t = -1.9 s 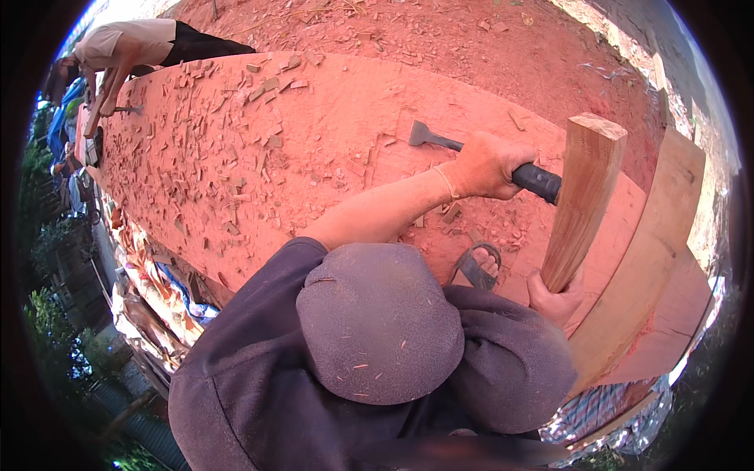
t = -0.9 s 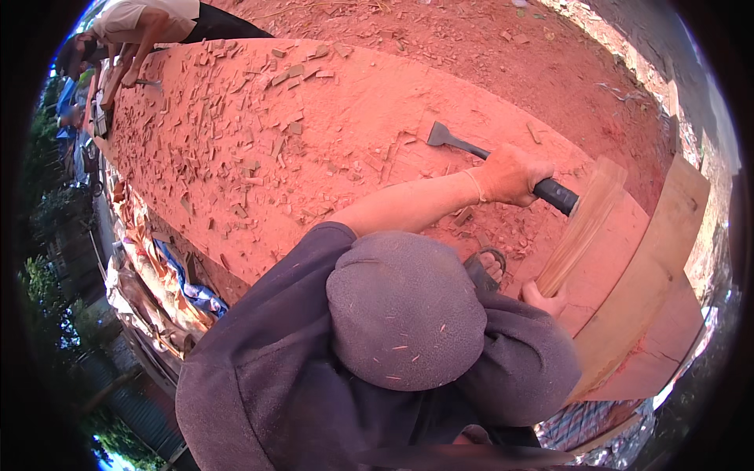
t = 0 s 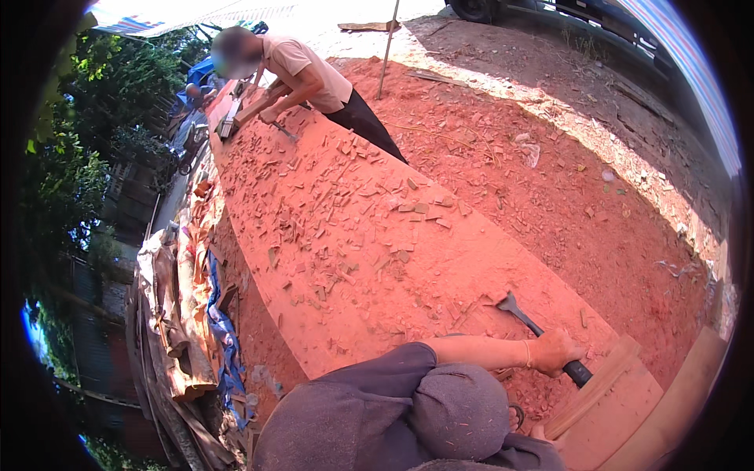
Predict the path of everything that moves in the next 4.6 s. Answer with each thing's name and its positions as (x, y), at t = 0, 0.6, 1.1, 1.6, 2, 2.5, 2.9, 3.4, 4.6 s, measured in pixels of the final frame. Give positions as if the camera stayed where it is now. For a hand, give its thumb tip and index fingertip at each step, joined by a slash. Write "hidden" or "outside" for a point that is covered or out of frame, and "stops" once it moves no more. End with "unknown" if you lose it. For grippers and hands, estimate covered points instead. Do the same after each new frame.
wide steel chisel with black handle: (547, 339) (543, 342) (561, 340) (566, 325) (571, 322) (566, 321) (565, 323) (563, 322) (560, 313)
long wooden club mallet: (589, 394) (598, 430) (598, 433) (605, 431) (621, 394) (613, 382) (641, 447) (639, 441) (601, 381)
left hand: (557, 363)/(565, 354) (553, 374)/(563, 364) (573, 370)/(580, 360) (584, 349)/(587, 337) (589, 337)/(590, 330) (588, 339)/(588, 332) (585, 345)/(588, 335) (582, 342)/(584, 334) (582, 333)/(583, 325)
right hand: (574, 416)/(573, 416) (542, 441)/(545, 443) (546, 450)/(546, 450) (561, 451)/(567, 446) (596, 412)/(606, 410) (592, 407)/(600, 407) (634, 422)/(640, 418) (627, 416)/(634, 411) (568, 403)/(576, 400)

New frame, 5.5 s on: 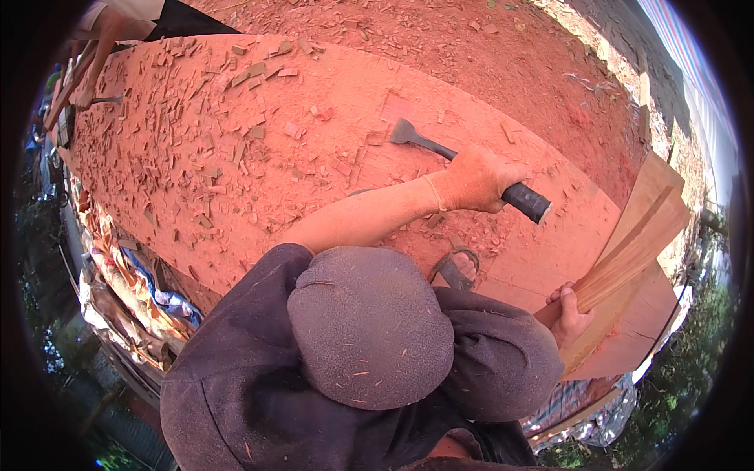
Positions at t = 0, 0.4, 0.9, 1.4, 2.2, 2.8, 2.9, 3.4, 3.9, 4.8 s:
wide steel chisel with black handle: (471, 165) (475, 157) (473, 156) (470, 155) (458, 160) (456, 157) (454, 158) (452, 153) (459, 166) (426, 126)
long wooden club mallet: (616, 268) (624, 319) (628, 305) (612, 297) (630, 312) (623, 308) (619, 312) (629, 315) (617, 287) (564, 216)
left hand: (504, 192)/(504, 184) (511, 179)/(508, 169) (509, 176)/(507, 168) (502, 175)/(502, 164) (491, 184)/(488, 175) (486, 183)/(486, 173) (485, 181)/(485, 170) (485, 176)/(485, 165) (484, 191)/(489, 179) (460, 148)/(460, 139)
right hand: (565, 290)/(572, 284) (606, 299)/(616, 289) (607, 278)/(613, 272) (594, 275)/(602, 268) (605, 311)/(609, 304) (596, 292)/(602, 282) (602, 284)/(609, 277) (613, 284)/(616, 275) (577, 282)/(580, 279) (520, 256)/(528, 248)

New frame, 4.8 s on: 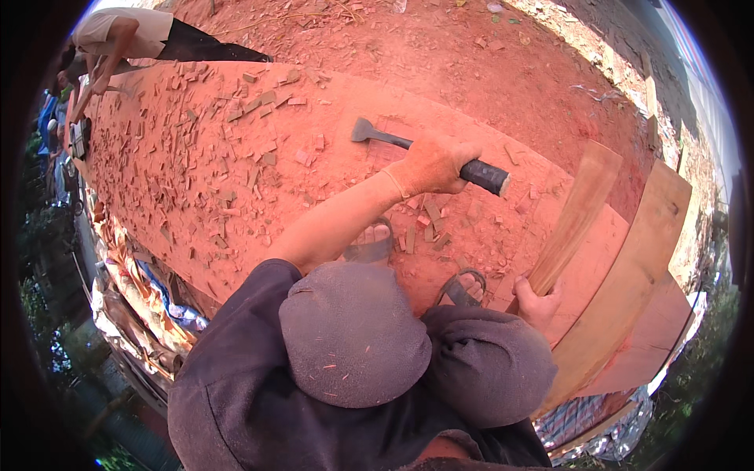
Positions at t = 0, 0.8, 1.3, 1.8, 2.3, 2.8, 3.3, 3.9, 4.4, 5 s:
wide steel chisel with black handle: (430, 152) (497, 161) (500, 153) (488, 141) (487, 129) (485, 134) (476, 144) (485, 117) (480, 111) (477, 138)
long wooden club mallet: (568, 235) (613, 282) (621, 283) (646, 268) (577, 202) (574, 216) (555, 217) (650, 263) (637, 231) (644, 262)
left hand: (463, 173)/(463, 164) (520, 184)/(522, 172) (528, 168)/(527, 158) (520, 162)/(521, 152) (523, 147)/(522, 134) (523, 155)/(520, 142) (514, 166)/(513, 157) (524, 137)/(519, 124) (517, 122)/(516, 111) (512, 157)/(511, 146)
right hand: (524, 277)/(533, 269) (567, 295)/(575, 290) (585, 273)/(591, 264) (615, 274)/(622, 263) (550, 239)/(561, 233) (543, 242)/(551, 239) (528, 246)/(537, 241) (640, 235)/(642, 228) (600, 211)/(605, 209) (615, 260)/(620, 252)

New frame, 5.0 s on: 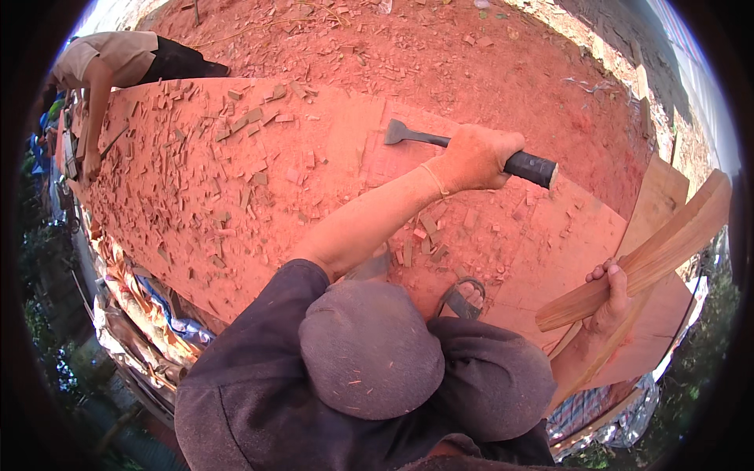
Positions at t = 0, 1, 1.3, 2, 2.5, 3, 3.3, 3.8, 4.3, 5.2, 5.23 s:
wide steel chisel with black handle: (471, 148) (462, 141) (464, 142) (471, 122) (459, 126) (456, 122) (459, 124) (455, 156) (455, 138) (448, 138) (448, 138)
long wooden club mallet: (642, 267) (554, 209) (637, 272) (648, 273) (626, 205) (565, 170) (657, 246) (651, 247) (560, 201) (547, 208) (554, 214)
left hand: (507, 166)/(506, 155) (501, 155)/(499, 146) (499, 155)/(498, 147) (510, 137)/(509, 127) (499, 144)/(499, 135) (497, 136)/(493, 125) (500, 136)/(496, 127) (494, 171)/(493, 161) (498, 145)/(495, 137) (487, 154)/(486, 144) (487, 154)/(485, 144)
right hand: (614, 267)/(618, 257) (530, 249)/(540, 243) (607, 238)/(614, 229) (625, 270)/(627, 261) (576, 241)/(588, 228) (541, 220)/(551, 212) (630, 214)/(633, 207) (606, 263)/(616, 255) (530, 243)/(541, 240) (532, 234)/(542, 227) (530, 245)/(541, 237)

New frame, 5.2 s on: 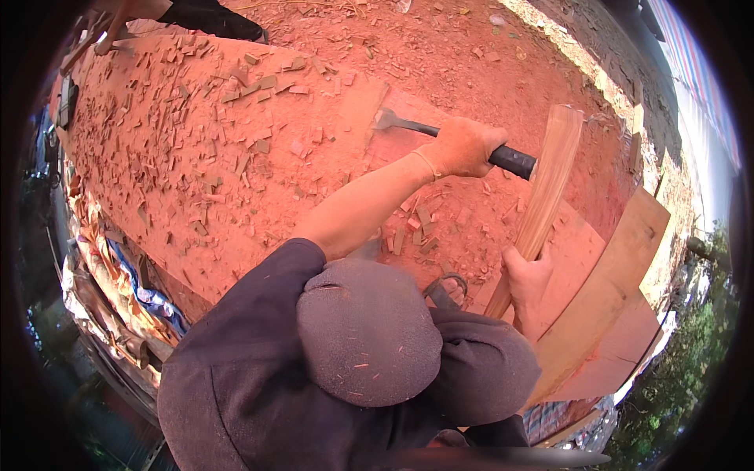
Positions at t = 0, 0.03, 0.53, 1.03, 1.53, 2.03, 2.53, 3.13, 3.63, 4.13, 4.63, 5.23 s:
wide steel chisel with black handle: (456, 137) (456, 137) (462, 173) (461, 169) (459, 164) (448, 175) (453, 170) (448, 163) (447, 161) (488, 241) (461, 185) (449, 215)
long wooden club mallet: (540, 214) (545, 221) (629, 310) (602, 271) (599, 275) (603, 275) (620, 314) (533, 221) (565, 255) (558, 259) (572, 270) (564, 264)
left hand: (490, 157)/(491, 148) (490, 157)/(491, 147) (486, 195)/(493, 184) (495, 190)/(498, 182) (495, 183)/(499, 174) (477, 201)/(478, 192) (488, 188)/(486, 181) (486, 184)/(482, 178) (483, 181)/(486, 172) (500, 269)/(507, 257) (496, 197)/(495, 186) (475, 234)/(479, 224)
right hand: (523, 236)/(533, 231) (520, 246)/(530, 241) (605, 303)/(611, 295) (554, 286)/(561, 281) (557, 281)/(564, 274) (562, 279)/(568, 274) (595, 283)/(598, 278) (530, 262)/(535, 259) (519, 252)/(529, 246) (521, 282)/(530, 278) (540, 282)/(539, 280) (528, 287)/(523, 290)

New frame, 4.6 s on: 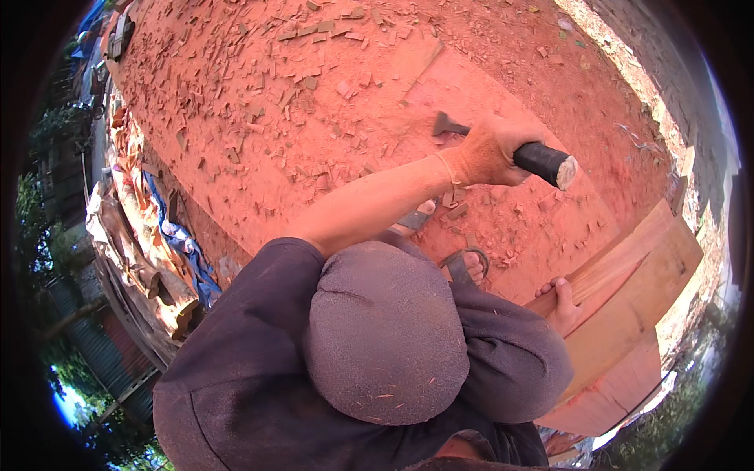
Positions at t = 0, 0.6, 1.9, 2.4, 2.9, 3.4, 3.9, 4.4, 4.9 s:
wide steel chisel with black handle: (501, 144) (485, 179) (490, 157) (475, 165) (477, 155) (471, 150) (465, 160) (470, 149) (467, 146)
long wooden club mallet: (601, 273) (593, 264) (603, 314) (619, 361) (563, 225) (556, 222) (650, 360) (568, 226) (568, 230)
left hand: (535, 164)/(535, 150) (508, 206)/(514, 194) (524, 183)/(527, 171) (507, 196)/(510, 184) (514, 184)/(517, 171) (505, 181)/(509, 168) (490, 192)/(496, 179) (495, 186)/(508, 167) (497, 175)/(503, 165)
right hand: (565, 277)/(565, 277) (552, 281)/(546, 284) (585, 277)/(590, 277) (610, 343)/(612, 334) (519, 265)/(538, 259) (515, 257)/(525, 255) (640, 342)/(647, 335) (525, 267)/(536, 265) (521, 264)/(532, 261)

